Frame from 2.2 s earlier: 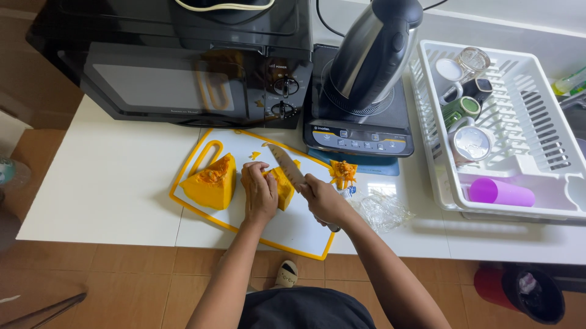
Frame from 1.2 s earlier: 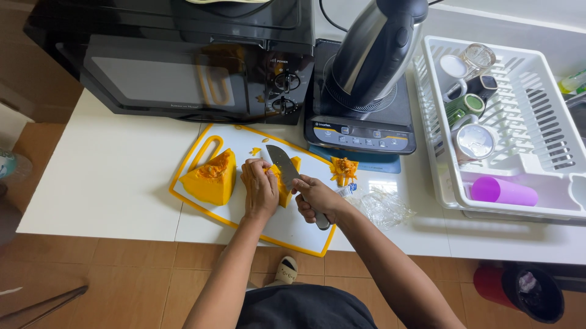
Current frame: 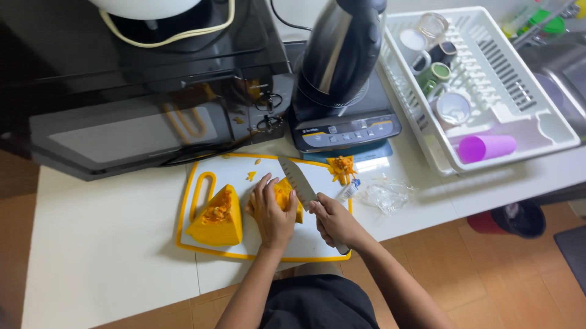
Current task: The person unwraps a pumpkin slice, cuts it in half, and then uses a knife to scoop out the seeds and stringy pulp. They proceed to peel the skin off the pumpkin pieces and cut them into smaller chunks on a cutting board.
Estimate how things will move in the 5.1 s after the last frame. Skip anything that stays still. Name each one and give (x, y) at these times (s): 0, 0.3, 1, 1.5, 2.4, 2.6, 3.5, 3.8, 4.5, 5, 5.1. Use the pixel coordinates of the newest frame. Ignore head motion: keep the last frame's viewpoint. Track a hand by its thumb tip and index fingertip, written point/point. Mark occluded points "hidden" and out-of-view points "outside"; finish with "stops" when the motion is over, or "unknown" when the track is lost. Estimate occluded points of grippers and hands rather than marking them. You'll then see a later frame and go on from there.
kitchen knife with dark handle: (306, 193) (309, 196) (345, 192) (358, 182) (339, 190) (348, 200) (343, 196) (343, 204) (335, 190) (330, 186) (328, 186)
deseeded pumpkin piece: (283, 196) (290, 202) (284, 198) (284, 198) (293, 202) (300, 210) (305, 210) (310, 203) (310, 189) stops
left hand: (291, 193)/(277, 181) (286, 188)/(281, 191) (304, 179)/(307, 190) (296, 186)/(289, 163) (272, 185)/(283, 181) (280, 177)/(296, 188) (270, 183)/(280, 176) (276, 163)/(293, 169) (306, 183)/(303, 182) (308, 179)/(305, 182) (309, 178)/(305, 183)
right hand: (312, 202)/(313, 214) (313, 208)/(315, 218) (356, 202)/(354, 214) (369, 195)/(375, 204) (337, 211)/(337, 212) (337, 216)/(336, 218) (340, 200)/(330, 209) (323, 214)/(321, 219) (339, 216)/(343, 207) (337, 208)/(343, 200) (336, 209)/(342, 200)

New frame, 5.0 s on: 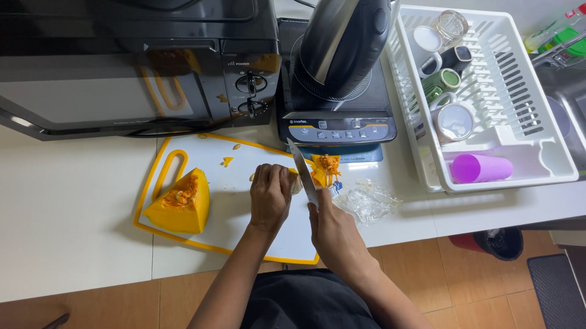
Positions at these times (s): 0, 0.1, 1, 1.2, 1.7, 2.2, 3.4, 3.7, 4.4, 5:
kitchen knife with dark handle: (308, 183) (306, 183) (296, 174) (299, 172) (311, 201) (305, 201) (288, 193) (297, 197) (298, 206) (313, 213)
deseeded pumpkin piece: (289, 182) (289, 182) (283, 178) (284, 178) (284, 185) (279, 186) (269, 185) (276, 183) (282, 186) (272, 196)
left hand: (286, 171)/(283, 174) (287, 170)/(283, 175) (278, 164)/(276, 170) (274, 162)/(273, 168) (272, 164)/(269, 173) (266, 171)/(272, 159) (277, 177)/(265, 152) (268, 173)/(266, 151) (265, 175)/(263, 152) (288, 213)/(271, 193)
right hand: (312, 208)/(319, 200) (310, 209)/(318, 200) (302, 201)/(309, 199) (303, 201)/(310, 196) (320, 221)/(326, 214) (342, 228)/(314, 187) (311, 210)/(278, 174) (314, 221)/(297, 183) (308, 234)/(297, 196) (315, 217)/(290, 184)

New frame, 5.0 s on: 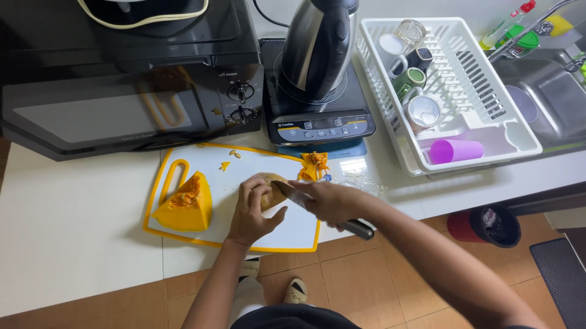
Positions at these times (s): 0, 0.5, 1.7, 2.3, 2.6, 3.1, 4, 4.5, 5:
kitchen knife with dark handle: (307, 200) (298, 194) (276, 176) (285, 196) (290, 202) (268, 186) (295, 201) (292, 196) (278, 206)
deseeded pumpkin piece: (270, 190) (270, 184) (264, 175) (274, 186) (275, 184) (277, 194) (271, 200) (271, 200) (259, 195)
left hand: (286, 207)/(269, 189) (263, 176)/(261, 177) (245, 168)/(254, 170) (258, 179)/(264, 183) (263, 177)/(267, 183) (273, 196)/(276, 201) (261, 192)/(253, 182) (259, 183)/(269, 184) (246, 173)/(253, 174)
right hand: (309, 203)/(284, 178) (302, 196)/(280, 173) (280, 213)/(285, 173) (283, 226)/(293, 184) (289, 225)/(300, 226) (279, 222)/(275, 199) (297, 219)/(306, 224) (289, 219)/(292, 225) (281, 233)/(285, 231)

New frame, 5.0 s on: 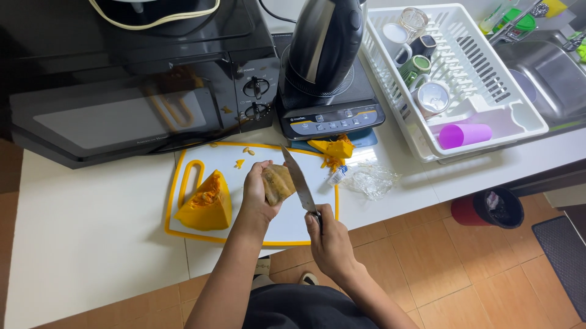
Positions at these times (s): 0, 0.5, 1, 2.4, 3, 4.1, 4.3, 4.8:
kitchen knife with dark handle: (303, 190) (297, 185) (305, 174) (307, 164) (303, 165) (312, 144) (307, 146) (302, 146)
deseeded pumpkin piece: (278, 183) (281, 180) (287, 170) (294, 174) (293, 175) (298, 166) (299, 166) (305, 164)
left hand: (265, 162)/(271, 162) (261, 160)/(277, 162) (262, 147)/(275, 148) (266, 150)/(276, 148) (271, 156)/(295, 152) (267, 160)/(287, 161) (258, 143)/(289, 160) (271, 157)/(285, 153)
right hand: (308, 216)/(311, 214) (299, 215)/(307, 214) (310, 208)/(319, 202) (312, 201)/(320, 196) (309, 197)/(317, 193) (318, 191)/(325, 186) (312, 199)/(320, 192) (314, 199)/(321, 188)

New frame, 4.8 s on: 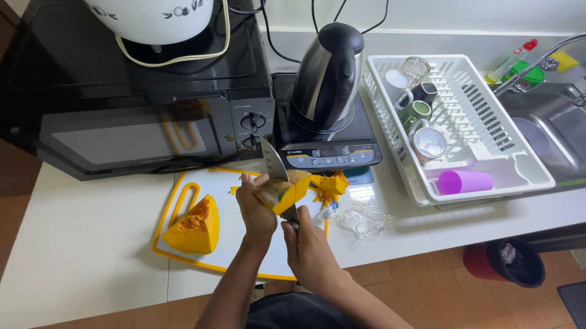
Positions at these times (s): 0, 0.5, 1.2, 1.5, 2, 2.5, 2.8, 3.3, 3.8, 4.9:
kitchen knife with dark handle: (279, 175) (280, 178) (276, 182) (277, 182) (276, 225) (281, 203) (283, 193) (255, 192) stops
deseeded pumpkin piece: (282, 193) (285, 195) (287, 204) (287, 206) (255, 226) (276, 226) (292, 223) (280, 212) (287, 216) hidden
left hand: (247, 184)/(266, 180) (268, 183)/(254, 166) (270, 184)/(270, 173) (256, 169)/(255, 190) (244, 140)/(240, 111) (232, 153)/(240, 140) (242, 172)/(251, 157) (289, 209)/(293, 201) (285, 208)/(294, 199) (287, 198)/(289, 189)
right hand: (285, 228)/(294, 218) (284, 234)/(294, 225) (283, 239)/(292, 230) (286, 238)/(289, 227) (281, 263)/(286, 253) (283, 257)/(288, 252) (290, 251)/(289, 240) (283, 233)/(286, 227) (286, 238)/(284, 223) (281, 235)/(281, 225)

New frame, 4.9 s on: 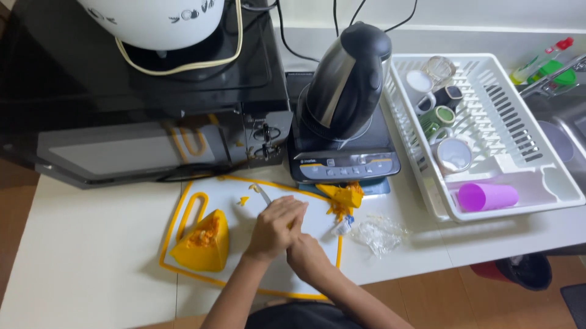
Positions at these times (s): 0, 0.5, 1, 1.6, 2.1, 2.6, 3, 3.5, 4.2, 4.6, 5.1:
kitchen knife with dark handle: (266, 196) (265, 193) (285, 221) (318, 205) (349, 224) (353, 240) (342, 234) (349, 241) (431, 237) (424, 268) (419, 259)
deseeded pumpkin piece: hidden (284, 199) (255, 199) (300, 218) (306, 247) (295, 235) (282, 249) (296, 242) (355, 231) (377, 231) (381, 224)
left hand: (301, 211)/(305, 202) (320, 203)/(316, 206) (273, 190)/(275, 187) (287, 212)/(300, 206) (296, 231)/(311, 236) (283, 225)/(289, 216) (273, 224)/(303, 227) (261, 209)/(283, 220) (350, 203)/(350, 204) (361, 195)/(369, 201) (365, 188)/(372, 197)
right hand: (293, 244)/(292, 233) (283, 238)/(282, 232) (291, 236)/(299, 229) (315, 237)/(316, 239) (343, 238)/(346, 254) (354, 253)/(328, 234) (320, 251)/(321, 221) (316, 247)/(322, 231) (435, 244)/(416, 206) (409, 297)/(422, 209) (408, 282)/(411, 205)

